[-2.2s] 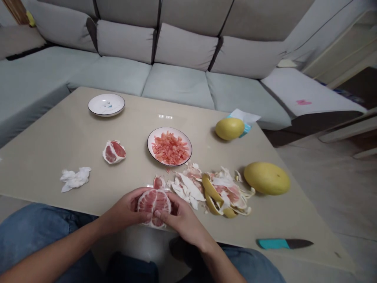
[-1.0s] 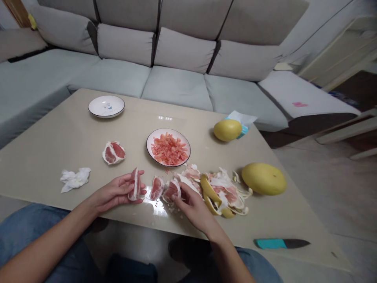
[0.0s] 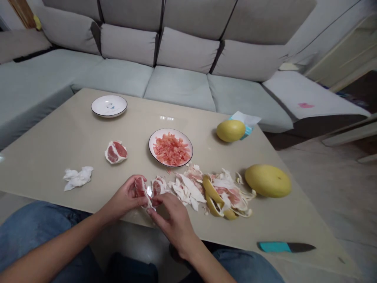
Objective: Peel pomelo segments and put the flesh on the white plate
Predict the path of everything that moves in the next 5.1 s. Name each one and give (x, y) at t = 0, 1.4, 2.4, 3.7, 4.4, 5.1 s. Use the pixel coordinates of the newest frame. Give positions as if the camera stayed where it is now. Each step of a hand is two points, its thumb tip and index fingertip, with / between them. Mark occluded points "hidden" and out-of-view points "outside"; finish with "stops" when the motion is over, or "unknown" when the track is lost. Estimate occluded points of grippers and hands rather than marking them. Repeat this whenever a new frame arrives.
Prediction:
large red pomelo chunk: (116, 152) (116, 152) (116, 152) (117, 153) (128, 158) (157, 195)
pink pomelo segment: (142, 191) (128, 175) (126, 177) stops
pink pomelo segment: (163, 186) (160, 186) hidden (138, 180) (143, 179) (143, 179)
small pink pomelo segment: (156, 188) (155, 189) (129, 181) (133, 178) stops
left hand: (149, 197)/(146, 181) (135, 179)/(135, 174) (116, 166)/(121, 159) (121, 163)/(110, 141) (132, 171)/(121, 141) (154, 211)/(151, 176)
right hand: (152, 209)/(152, 203) (155, 210)/(151, 183) (131, 195)/(136, 168) (138, 191)/(139, 166) (161, 201)/(159, 184) (160, 211)/(169, 183)

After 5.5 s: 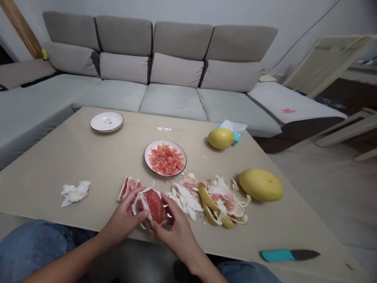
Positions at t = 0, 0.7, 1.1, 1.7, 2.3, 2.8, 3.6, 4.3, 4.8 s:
large red pomelo chunk: (150, 208) (149, 233) (147, 241) (143, 240) (140, 243) (144, 224) (143, 229) (144, 235) (147, 237)
left hand: (149, 207)/(147, 187) (152, 223)/(157, 213) (153, 226)/(158, 223) (151, 217)/(156, 217) (149, 219)/(154, 220) (143, 205)/(147, 198) (144, 207)/(148, 199) (145, 218)/(151, 212) (141, 221)/(151, 214)
right hand: (154, 221)/(158, 193) (161, 216)/(156, 211) (163, 218)/(157, 221) (168, 224)/(159, 226) (186, 204)/(180, 203) (173, 209)/(167, 208) (152, 229)/(158, 230) (159, 229)/(157, 231) (155, 225)/(158, 227)

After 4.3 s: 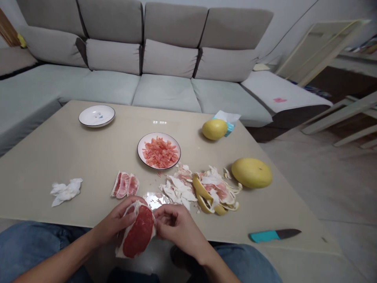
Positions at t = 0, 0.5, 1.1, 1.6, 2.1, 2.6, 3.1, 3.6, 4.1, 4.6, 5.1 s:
large red pomelo chunk: (137, 230) (140, 231) (139, 225) (138, 225) (131, 200) (134, 198) (135, 200) (137, 207) (137, 206) (139, 203) (138, 207)
left hand: (138, 212)/(144, 206) (134, 216)/(144, 208) (132, 211)/(141, 200) (137, 203)/(142, 196) (128, 191)/(134, 187) (131, 198)/(128, 176) (138, 206)/(128, 181) (140, 216)/(126, 186) (137, 209)/(143, 191) (142, 212)/(147, 203) (137, 215)/(145, 198)
right hand: (152, 222)/(151, 224) (148, 219)/(152, 220) (155, 212)/(157, 223) (157, 223)/(161, 235) (175, 193)/(178, 208) (187, 190)/(189, 197) (151, 217)/(149, 218) (155, 220)/(157, 231) (154, 218)/(160, 231) (158, 222)/(162, 231) (160, 223)/(166, 235)

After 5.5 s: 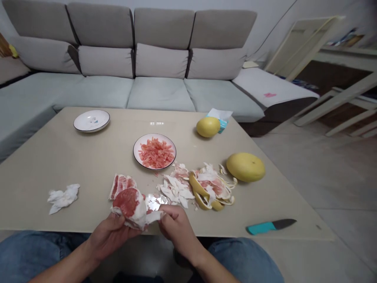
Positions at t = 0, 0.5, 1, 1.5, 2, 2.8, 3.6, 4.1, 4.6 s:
large red pomelo chunk: (130, 207) (125, 201) (134, 205) (136, 210) (138, 214) (145, 208) (137, 212) (131, 220) (129, 212)
left hand: (122, 214)/(132, 196) (119, 205)/(128, 194) (136, 211)/(140, 207) (142, 217)/(147, 213) (139, 222)/(145, 214) (139, 216)/(139, 185) (142, 229)/(137, 194) (123, 233)/(136, 193) (124, 222)/(133, 190)
right hand: (161, 211)/(166, 224) (177, 188)/(174, 193) (159, 217)/(154, 209) (158, 220)/(152, 218) (154, 222)/(158, 226) (161, 220)/(163, 235) (153, 223)/(155, 237) (171, 201)/(173, 214) (180, 192)/(180, 198)

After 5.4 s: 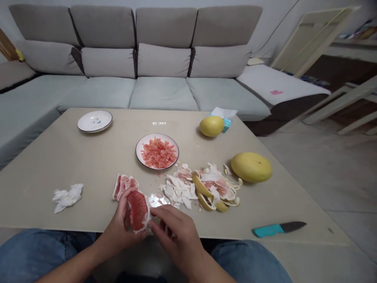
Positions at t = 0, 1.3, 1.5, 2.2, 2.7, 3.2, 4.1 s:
large red pomelo chunk: (138, 210) (135, 222) (137, 222) (145, 229) (150, 233) (141, 228) (150, 234)
left hand: (150, 227)/(136, 189) (141, 253)/(138, 194) (141, 255)/(138, 193) (140, 248)/(142, 205) (141, 241)/(152, 226) (131, 236)/(136, 237) (141, 257)/(151, 207)
right hand: (152, 223)/(148, 213) (176, 196)/(177, 207) (184, 192)/(179, 192) (179, 198)/(170, 194) (163, 228)/(157, 231) (163, 232)/(156, 232) (162, 216)/(156, 217)

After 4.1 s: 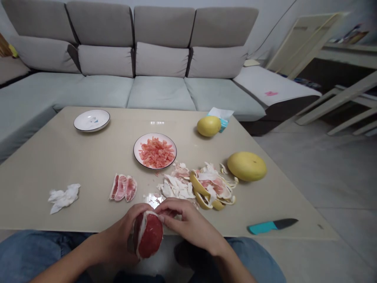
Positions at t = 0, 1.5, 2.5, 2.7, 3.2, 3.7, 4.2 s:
large red pomelo chunk: (148, 233) (144, 225) (141, 218) (140, 218) (138, 217) (139, 222) (138, 223)
left hand: (139, 257)/(149, 207) (139, 216)/(150, 204) (149, 222)/(147, 208) (147, 222)/(147, 207) (143, 223)/(144, 205) (146, 227)/(147, 210) (144, 231)/(148, 212)
right hand: (160, 215)/(154, 216) (160, 217)/(158, 217) (161, 220)/(154, 223) (161, 219)/(156, 223) (161, 211)/(155, 213) (159, 223)/(152, 226) (161, 226)/(155, 229)

